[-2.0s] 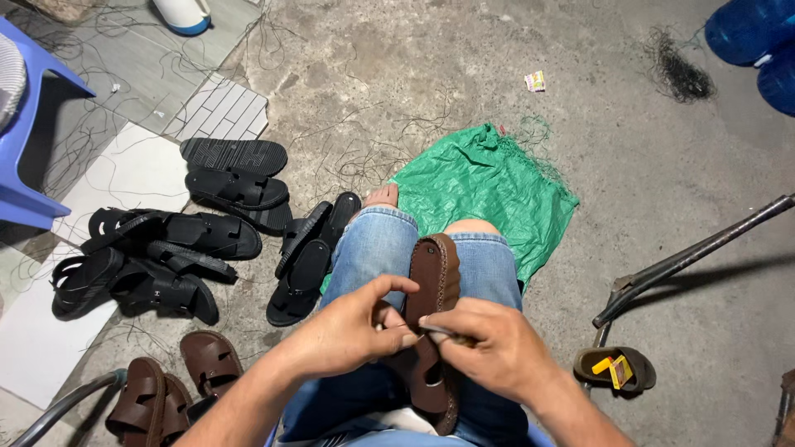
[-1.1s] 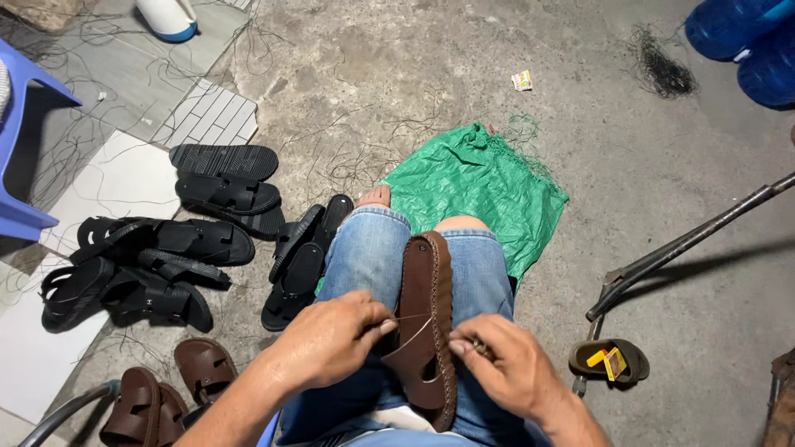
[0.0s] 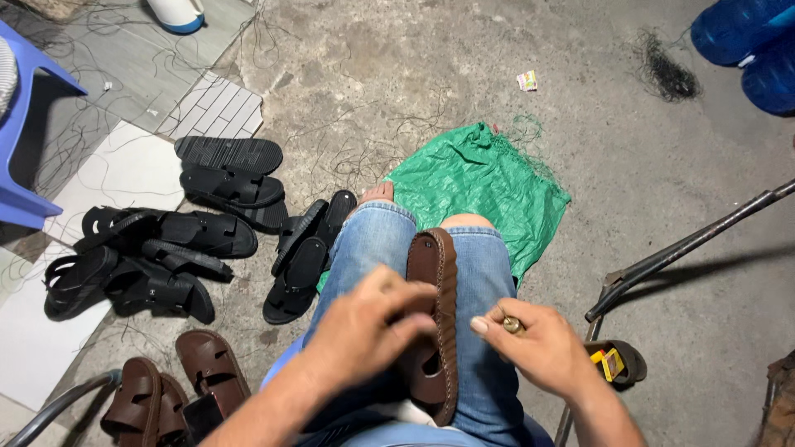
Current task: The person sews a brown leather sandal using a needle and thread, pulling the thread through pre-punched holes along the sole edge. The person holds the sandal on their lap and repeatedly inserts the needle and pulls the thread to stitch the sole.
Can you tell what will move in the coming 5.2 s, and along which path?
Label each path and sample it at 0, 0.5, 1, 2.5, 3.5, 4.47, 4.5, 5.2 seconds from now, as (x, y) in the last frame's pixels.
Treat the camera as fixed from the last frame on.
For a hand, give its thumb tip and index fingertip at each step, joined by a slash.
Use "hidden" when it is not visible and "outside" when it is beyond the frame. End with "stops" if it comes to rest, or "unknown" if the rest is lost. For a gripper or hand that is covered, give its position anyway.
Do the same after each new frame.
sewing awl needle with handle: (511, 324) (475, 317) (459, 309) (454, 305) (522, 298) (445, 321) (445, 320) (487, 301)
thin dark sewing thread: (462, 325) (378, 303) (437, 314) hidden (419, 308) (419, 314) (420, 314) (437, 311)
left hand: (432, 328)/(435, 294) (226, 257)/(216, 221) (435, 321)/(433, 316) (428, 316)/(445, 287) (394, 295)/(407, 269) (416, 321)/(423, 276) (417, 319)/(424, 275) (405, 319)/(420, 327)
right hand: (476, 325)/(496, 343) (494, 332)/(462, 310) (482, 323)/(449, 302) (469, 324)/(449, 297) (494, 298)/(496, 306) (432, 321)/(423, 310) (428, 322)/(422, 306) (466, 300)/(465, 292)

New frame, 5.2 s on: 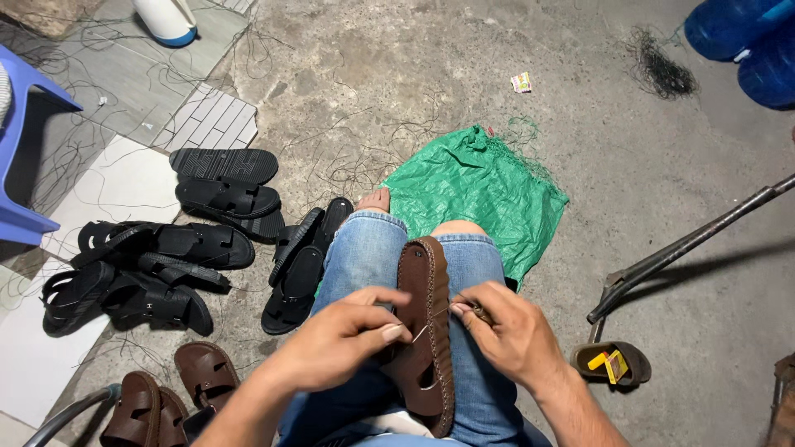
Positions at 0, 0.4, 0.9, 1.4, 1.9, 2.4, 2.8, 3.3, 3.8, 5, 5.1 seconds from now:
sewing awl needle with handle: (479, 312) (489, 321) (504, 324) (468, 317) (453, 313) (450, 313) (438, 309) (442, 310) (512, 335) (498, 294) (484, 317)
thin dark sewing thread: (429, 323) (449, 320) (457, 321) (362, 307) (431, 316) (430, 313) (429, 311) (429, 306) (460, 321) (427, 310) (428, 311)
left hand: (395, 333)/(411, 341) (421, 330)/(419, 304) (420, 325)/(422, 298) (187, 275)/(169, 255) (429, 324)/(426, 318) (437, 324)/(436, 321) (430, 328)/(435, 322) (417, 307)/(424, 300) (403, 316)/(446, 285) (398, 334)/(407, 324) (396, 331)/(403, 322)
right hand: (458, 311)/(457, 303) (459, 321)/(455, 318) (468, 325)/(477, 329) (490, 334)/(454, 309) (477, 328)/(443, 305) (470, 331)/(446, 308) (456, 333)/(443, 307) (457, 329)/(442, 306) (491, 344)/(474, 297) (474, 314)/(474, 277) (461, 315)/(461, 306)

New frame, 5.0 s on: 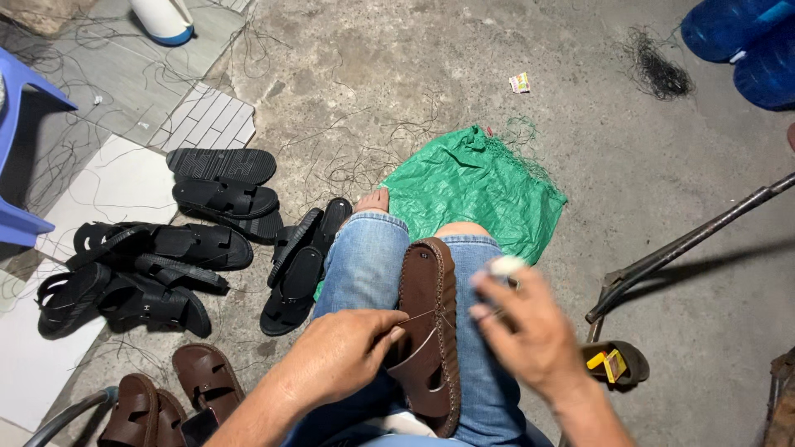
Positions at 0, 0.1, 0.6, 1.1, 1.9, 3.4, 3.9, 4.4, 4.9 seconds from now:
sewing awl needle with handle: (501, 296) (486, 318) (496, 315) (496, 332) (457, 311) (444, 304) (511, 330) (485, 317) (447, 321)
thin dark sewing thread: (429, 312) (430, 313) (454, 310) (448, 311) (437, 312) (431, 301) (461, 315) (425, 308) (406, 314)
left hand: (400, 336)/(409, 325) (398, 332)/(405, 323) (431, 327)/(425, 302) (449, 346)/(451, 299) (438, 327)/(430, 311) (418, 304)/(414, 278) (412, 310)/(448, 285) (408, 332)/(416, 291) (411, 326)/(412, 284)
right hand: (476, 315)/(476, 278) (463, 316)/(463, 308) (468, 312)/(457, 309) (464, 337)/(468, 340) (481, 324)/(449, 303) (457, 323)/(444, 300) (481, 340)/(471, 295) (462, 327)/(458, 328) (434, 325)/(415, 313)

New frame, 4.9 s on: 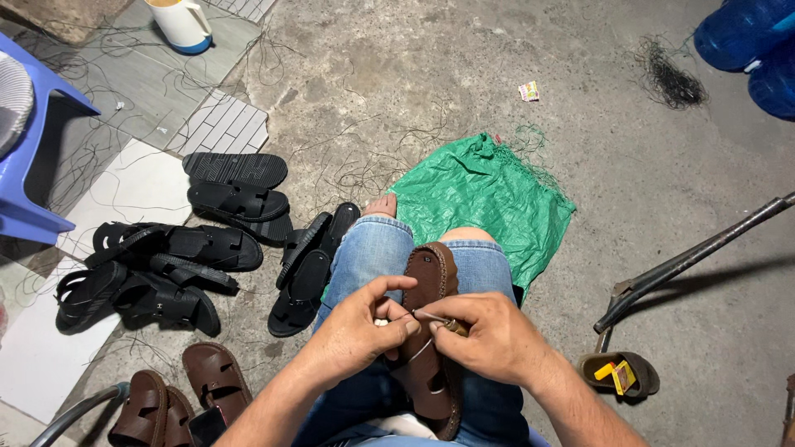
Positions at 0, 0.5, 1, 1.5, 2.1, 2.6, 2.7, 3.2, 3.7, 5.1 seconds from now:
brown leather sandal: (430, 345) (428, 341) (433, 343) (429, 338) (432, 342) (492, 148) (489, 141) (355, 241) (440, 237) (438, 333)
sewing awl needle with handle: (450, 324) (696, 251) (492, 310) (491, 316) (496, 262) (578, 189) (548, 222) (431, 341) (524, 251) (458, 258)
thin dark sewing thread: (410, 317) (554, 266) (442, 308) (453, 308) (425, 317) hidden hidden hidden hidden (222, 333)
left hand: (414, 328)/(417, 287) (404, 321)/(412, 316) (369, 318)/(392, 345) (428, 307)/(422, 296) (379, 301)/(394, 319) (224, 285)/(216, 267) (290, 276)/(296, 260) (355, 250)/(361, 249) (387, 316)/(406, 309) outside
right hand: (436, 327)/(419, 316) (687, 235)/(707, 219) (463, 308)/(463, 307) (462, 310)/(465, 317) (470, 265)/(465, 239) (532, 188)/(563, 137) (510, 214)/(528, 220) (405, 345)/(412, 308) (481, 234)/(488, 248) (446, 265)/(456, 242)

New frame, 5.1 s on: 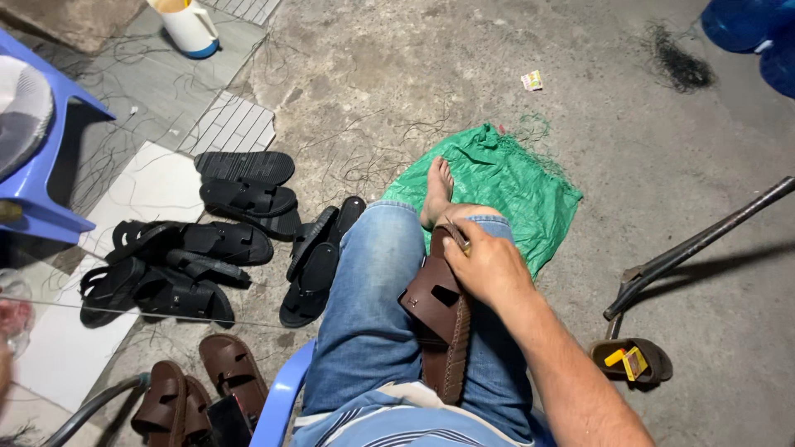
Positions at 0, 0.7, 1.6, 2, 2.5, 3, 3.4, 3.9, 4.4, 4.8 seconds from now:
brown leather sandal: (441, 310) (425, 306) (420, 303) (425, 303) stops
sewing awl needle with handle: (458, 237) (451, 342) outside (683, 347) (463, 339) (458, 334) (449, 335) stops
thin dark sewing thread: (236, 318) hidden (661, 321) hidden hidden hidden hidden hidden hidden hidden
left hand: (16, 299)/(26, 307) (423, 351)/(415, 342) (427, 358)/(416, 321) (439, 350)/(431, 331) (441, 349)/(433, 320) (444, 349)/(439, 321) (438, 352)/(430, 329) (428, 359)/(432, 359) (412, 371)/(414, 375) (431, 338)/(417, 334)
right hand: (447, 244)/(457, 223) (431, 346)/(426, 325) outside (542, 352)/(532, 331) (468, 348)/(448, 325) (466, 348)/(450, 324) (453, 346)/(448, 324) (461, 345)/(445, 325) stops

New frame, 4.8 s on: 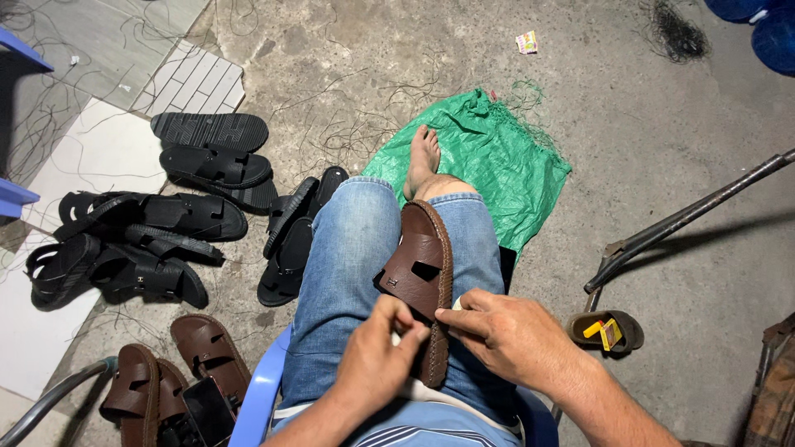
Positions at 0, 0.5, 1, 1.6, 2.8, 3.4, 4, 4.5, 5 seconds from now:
sewing awl needle with handle: (441, 323) (483, 325) (451, 323) (490, 299) hidden (456, 324) (465, 317) (469, 321) (455, 320)
left hand: (425, 329)/(409, 324) (453, 341)/(449, 312) (431, 350)/(435, 344) (405, 343)/(410, 327) (268, 331)/(246, 312) (425, 354)/(420, 312) (451, 340)/(453, 303) (449, 340)/(450, 302) (400, 354)/(407, 350)
right hand: (456, 336)/(437, 315) (499, 347)/(466, 302) (454, 328)/(462, 324) (486, 320)/(480, 291) (541, 349)/(517, 314) (476, 335)/(443, 314) (478, 325)/(464, 312) (467, 319)/(462, 312) (460, 331)/(450, 312)

